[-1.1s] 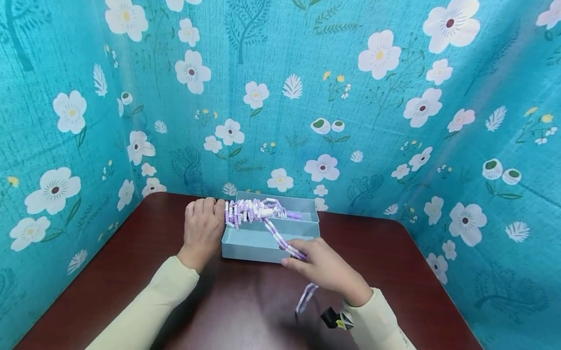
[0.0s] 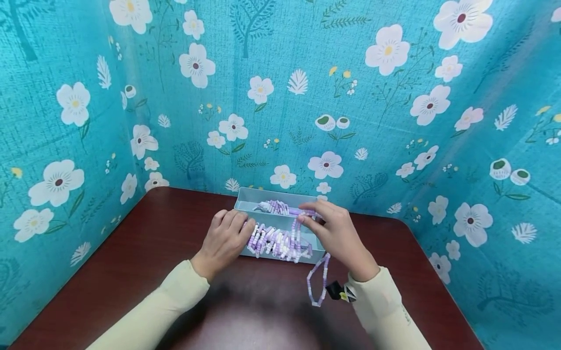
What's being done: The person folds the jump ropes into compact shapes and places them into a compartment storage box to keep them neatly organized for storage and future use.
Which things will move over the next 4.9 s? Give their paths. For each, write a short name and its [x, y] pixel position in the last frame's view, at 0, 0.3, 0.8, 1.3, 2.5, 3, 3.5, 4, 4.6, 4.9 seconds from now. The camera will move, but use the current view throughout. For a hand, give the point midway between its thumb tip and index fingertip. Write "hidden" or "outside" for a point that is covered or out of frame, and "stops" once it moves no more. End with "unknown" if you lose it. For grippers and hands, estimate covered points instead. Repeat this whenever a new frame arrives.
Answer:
purple and white beaded jump rope: [271, 241] [271, 241] [268, 224] [263, 212] [260, 223] [266, 239] [276, 257] [279, 263] [273, 253] [269, 242]
left hand: [252, 224] [251, 222] [249, 212] [244, 203] [239, 212] [252, 224] [261, 233] [262, 235] [256, 228] [251, 221]
right hand: [303, 215] [302, 217] [290, 239] [261, 237] [268, 251] [281, 226] [290, 226] [285, 230] [270, 235] unknown

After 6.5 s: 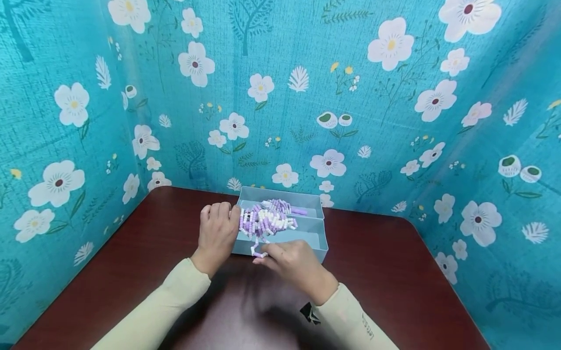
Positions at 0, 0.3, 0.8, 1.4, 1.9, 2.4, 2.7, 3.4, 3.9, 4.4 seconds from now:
purple and white beaded jump rope: [260, 223] [266, 229] [266, 240] [277, 259] [277, 271] [277, 264] [277, 260] [274, 254] [276, 251] [283, 238]
left hand: [240, 216] [247, 221] [254, 226] [260, 235] [264, 241] [266, 240] [267, 240] [267, 238] [268, 235] [259, 232]
right hand: [263, 261] [265, 254] [275, 238] [280, 237] [277, 242] [279, 246] [275, 252] [277, 244] [277, 244] [286, 237]

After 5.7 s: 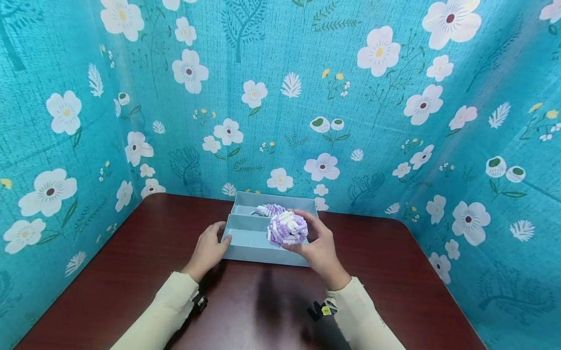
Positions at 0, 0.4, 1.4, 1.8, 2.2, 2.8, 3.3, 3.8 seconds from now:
purple and white beaded jump rope: [287, 228] [287, 225] [284, 215] [277, 218] [274, 224] [272, 237] [267, 240] [268, 238]
right hand: [293, 227] [293, 224] [289, 216] [283, 219] [282, 226] [279, 235] stops

